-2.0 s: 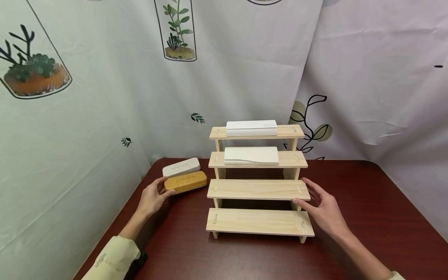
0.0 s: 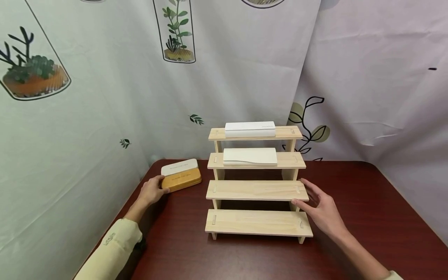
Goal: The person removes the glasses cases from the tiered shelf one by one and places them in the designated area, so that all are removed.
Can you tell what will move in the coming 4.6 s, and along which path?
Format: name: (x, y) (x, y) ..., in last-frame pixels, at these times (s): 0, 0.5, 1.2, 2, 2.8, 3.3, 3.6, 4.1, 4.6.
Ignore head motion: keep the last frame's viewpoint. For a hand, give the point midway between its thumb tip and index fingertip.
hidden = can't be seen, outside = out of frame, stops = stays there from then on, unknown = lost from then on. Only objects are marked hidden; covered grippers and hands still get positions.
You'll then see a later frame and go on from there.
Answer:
left hand: (161, 184) (158, 183) (153, 181) (154, 172) (180, 159) (202, 159) (210, 158) (219, 156) (221, 156)
right hand: (296, 190) (296, 191) (296, 190) (300, 185) (299, 174) (306, 163) (305, 162) (299, 160) (296, 160)

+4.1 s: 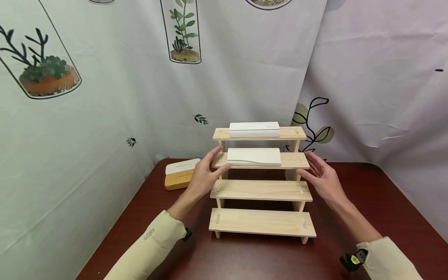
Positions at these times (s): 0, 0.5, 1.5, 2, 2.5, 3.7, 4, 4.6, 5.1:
cream glasses case with curved flap: (254, 156) (254, 156) (254, 156) (254, 157) (254, 156) (253, 157) (251, 157) (241, 158) (232, 160)
left hand: (223, 156) (226, 155) (231, 155) (232, 157) (231, 157) (229, 159) (227, 159) (216, 161) (206, 164)

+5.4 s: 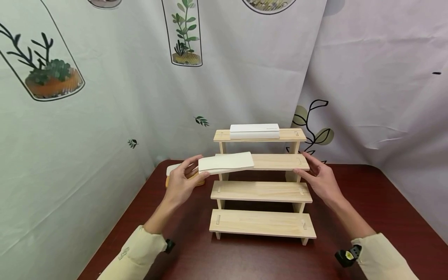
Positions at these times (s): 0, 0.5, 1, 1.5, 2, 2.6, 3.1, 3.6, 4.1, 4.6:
cream glasses case with curved flap: (226, 163) (216, 167) (209, 168) (202, 169) (195, 169) (189, 169) (186, 170) (185, 175) (185, 180) (185, 184)
left hand: (201, 166) (191, 170) (185, 174) (177, 175) (169, 175) (164, 176) (161, 178) (160, 180) (161, 186) (162, 188)

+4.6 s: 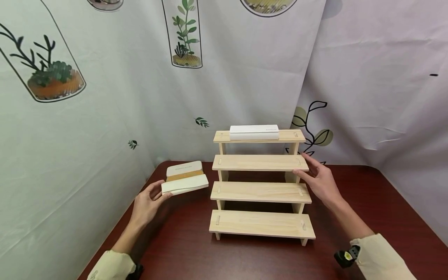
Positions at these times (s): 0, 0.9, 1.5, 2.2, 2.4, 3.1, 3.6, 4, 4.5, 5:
cream glasses case with curved flap: (185, 184) (185, 191) (183, 195) (183, 195) (182, 195) (184, 194) (183, 194) (187, 194) stops
left hand: (162, 189) (163, 193) (163, 197) (163, 198) (163, 198) (162, 197) (159, 196) (158, 193) (156, 182) (166, 166)

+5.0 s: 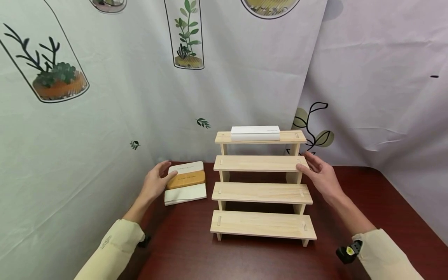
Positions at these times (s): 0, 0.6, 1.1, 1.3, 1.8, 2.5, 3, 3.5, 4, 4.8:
left hand: (167, 167) (188, 151) (205, 142) (211, 139) (220, 135) (230, 132) (232, 131) (233, 131) (232, 132) (228, 133)
right hand: (302, 158) (300, 155) (298, 148) (297, 144) (297, 138) unknown

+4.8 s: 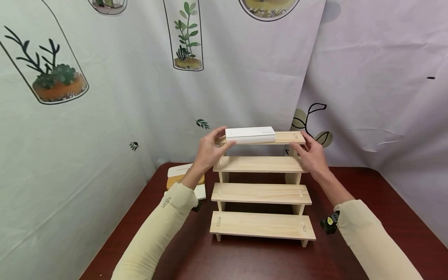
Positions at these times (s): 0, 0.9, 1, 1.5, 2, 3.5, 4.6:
white angular glasses case: (250, 135) (247, 136) (247, 136) (245, 138) (242, 141) (220, 158) (189, 173)
left hand: (228, 134) (224, 136) (224, 137) (222, 140) (218, 142) (193, 159) (162, 177)

